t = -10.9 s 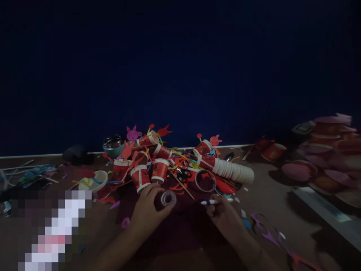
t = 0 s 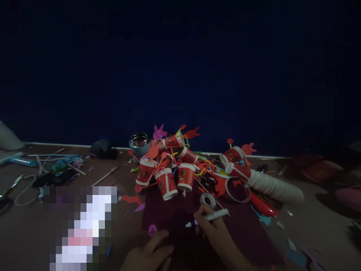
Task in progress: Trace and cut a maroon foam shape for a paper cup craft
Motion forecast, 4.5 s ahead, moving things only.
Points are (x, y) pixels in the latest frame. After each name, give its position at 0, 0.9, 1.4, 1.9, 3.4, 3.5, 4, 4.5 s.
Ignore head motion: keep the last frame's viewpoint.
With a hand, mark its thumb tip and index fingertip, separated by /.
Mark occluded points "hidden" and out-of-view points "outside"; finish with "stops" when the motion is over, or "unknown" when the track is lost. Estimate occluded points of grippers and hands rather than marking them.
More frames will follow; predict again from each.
white marker pen: (209, 218) (207, 221) (209, 217) (203, 225) (204, 229) stops
right hand: (193, 212)/(199, 222) (192, 211)/(194, 224) (194, 209)/(196, 216) (188, 220)/(193, 226) (187, 223)/(193, 229) (187, 223)/(193, 229) (186, 224)/(191, 230) (187, 221)/(192, 228)

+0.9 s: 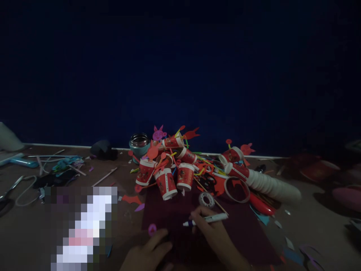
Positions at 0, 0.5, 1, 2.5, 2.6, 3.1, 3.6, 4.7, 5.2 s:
white marker pen: (206, 220) (209, 216) (202, 224) (203, 229) (203, 229) (202, 229) (203, 229) (204, 230) (204, 225)
right hand: (192, 211)/(193, 223) (193, 209)/(195, 216) (188, 219)/(192, 225) (187, 223)/(193, 229) (187, 223)/(192, 229) (185, 224)/(191, 230) (186, 221)/(192, 228) (189, 225)/(195, 231) (188, 216)/(190, 223)

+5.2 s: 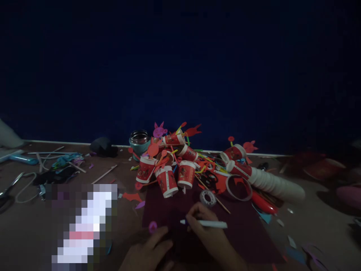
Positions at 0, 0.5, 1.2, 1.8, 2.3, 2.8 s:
white marker pen: (205, 224) (209, 219) (208, 218) (211, 220) (210, 220) (207, 220)
right hand: (188, 214)/(191, 221) (194, 215)/(201, 223) (193, 213)/(200, 222) (198, 216)/(204, 221) (198, 219)/(203, 223) (193, 215)/(199, 222)

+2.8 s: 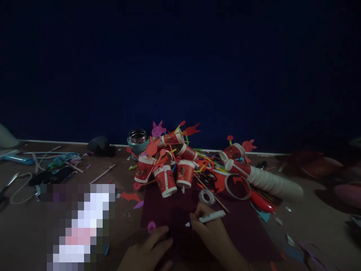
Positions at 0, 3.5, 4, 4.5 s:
white marker pen: (206, 219) (209, 230) stops
right hand: (192, 215)/(198, 222) (194, 226)/(197, 230) (194, 224)/(199, 230) (190, 226)/(195, 231)

